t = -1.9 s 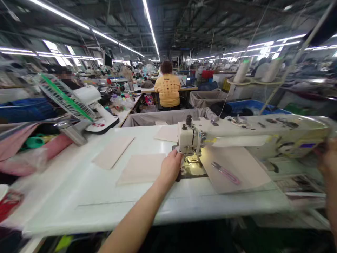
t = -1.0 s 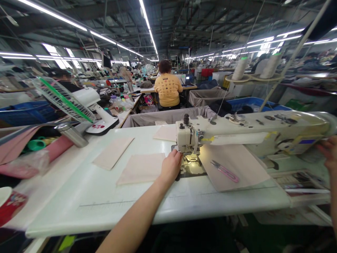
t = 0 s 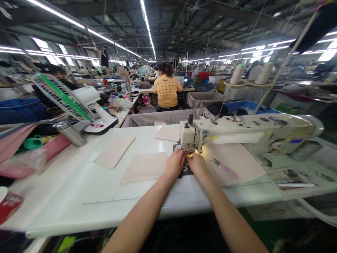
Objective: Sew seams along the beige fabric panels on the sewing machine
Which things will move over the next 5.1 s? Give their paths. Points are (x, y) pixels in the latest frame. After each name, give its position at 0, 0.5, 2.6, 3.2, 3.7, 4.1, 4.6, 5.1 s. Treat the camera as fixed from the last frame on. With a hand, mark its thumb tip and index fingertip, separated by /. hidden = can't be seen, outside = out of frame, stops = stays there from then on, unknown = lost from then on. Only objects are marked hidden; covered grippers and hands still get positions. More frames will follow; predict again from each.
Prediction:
left hand: (184, 155)/(185, 157) (191, 173)/(201, 167) (179, 156)/(180, 159) (182, 157)/(184, 160) (183, 157)/(185, 160) stops
right hand: (188, 156)/(187, 157) (200, 175)/(199, 178) (318, 104)/(328, 108) (194, 158)/(191, 158) (193, 156)/(193, 159) (193, 156)/(193, 160) (194, 156)/(195, 162) (193, 156)/(195, 162)

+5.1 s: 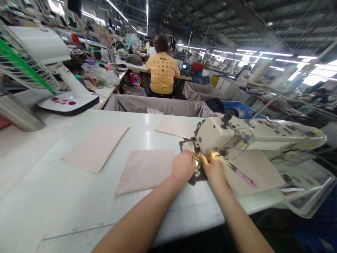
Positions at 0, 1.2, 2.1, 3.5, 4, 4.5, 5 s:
left hand: (193, 156)/(194, 162) (193, 156)/(194, 162) (193, 156)/(193, 162) (193, 157)/(194, 163) (192, 160)/(194, 160) (185, 154)/(188, 156) (171, 166)/(177, 163)
right hand: (201, 156)/(203, 162) (201, 156)/(204, 163) (201, 156)/(204, 163) (200, 158)/(202, 164) (207, 160)/(206, 161) (266, 188)/(266, 191) (285, 201)/(282, 200)

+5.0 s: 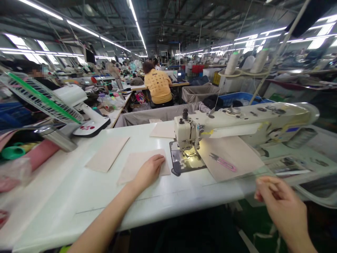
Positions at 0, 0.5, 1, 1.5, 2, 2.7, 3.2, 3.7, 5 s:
beige fabric panel: (142, 167) (146, 170) (165, 177) (165, 168) (164, 168) (166, 167) (167, 155) (167, 144) (159, 140)
left hand: (160, 163)/(167, 161) (163, 167)/(165, 158) (183, 178)/(185, 166) (184, 173)/(186, 162) (184, 173)/(186, 161) (184, 184)/(191, 177) (184, 176)/(190, 169) (180, 158)/(185, 155) (170, 153)/(165, 152)
right hand: (255, 180)/(260, 181) (239, 186)/(240, 183) (189, 177)/(182, 171) (188, 171)/(184, 168) (189, 170)/(184, 168) (195, 184)/(188, 178) (191, 173)/(184, 170) (187, 167)/(183, 161) (189, 170)/(184, 167)

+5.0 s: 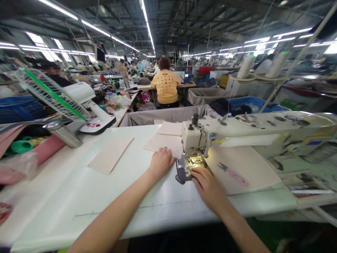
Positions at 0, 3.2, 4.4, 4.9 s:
beige fabric panel: (165, 144) (150, 161) stops
empty metal bobbin: hidden (198, 224) (244, 181) outside
right hand: (195, 178)/(189, 174) (195, 236)/(190, 212) (247, 190)/(241, 180) outside

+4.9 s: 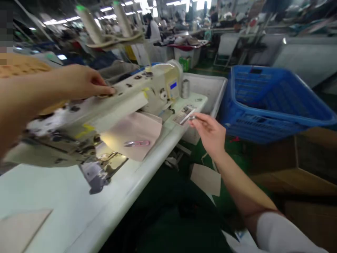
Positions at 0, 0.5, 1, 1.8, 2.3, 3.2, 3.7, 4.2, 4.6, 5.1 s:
empty metal bobbin: (192, 117) (215, 120) (99, 87) (98, 98) (103, 98) stops
bobbin wound with white thread: (112, 91) (102, 88) hidden hidden hidden hidden hidden hidden hidden hidden
left hand: (112, 81)/(99, 92) (102, 82)/(100, 89) (92, 97)/(98, 104) (86, 98)/(93, 107) (90, 106)/(96, 113) (83, 97)/(88, 98) (87, 97)/(93, 96) (88, 97)/(95, 97) (84, 97)/(93, 93) (88, 97)/(104, 96)
right hand: (194, 122)/(193, 115) (217, 124)/(219, 118) (103, 88)/(92, 87) (113, 99)/(92, 99) (114, 86)/(116, 93) (99, 89)/(104, 91) (97, 87)/(102, 91) (100, 86)/(103, 91) (104, 87)/(105, 91) (107, 89)/(104, 93)

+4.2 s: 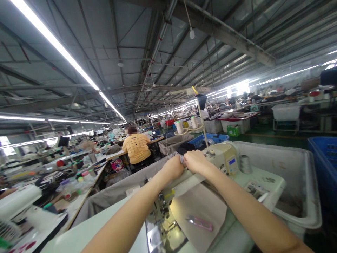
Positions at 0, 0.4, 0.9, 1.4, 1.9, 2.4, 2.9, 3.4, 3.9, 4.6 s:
pink thread snips: (200, 223) (200, 223) (200, 223) (200, 223) (198, 221) (194, 168) (190, 166) (234, 212) (240, 198) (233, 216)
bobbin wound with white thread: hidden hidden hidden hidden hidden hidden hidden (199, 248) outside hidden
left hand: (180, 164)/(182, 163) (178, 163)/(181, 161) (181, 164)/(186, 163) (182, 164)/(187, 164) (184, 161)/(185, 162) (178, 164)/(180, 165) (181, 167)/(183, 168) (201, 247)/(203, 247) outside/(189, 236) outside/(175, 250)

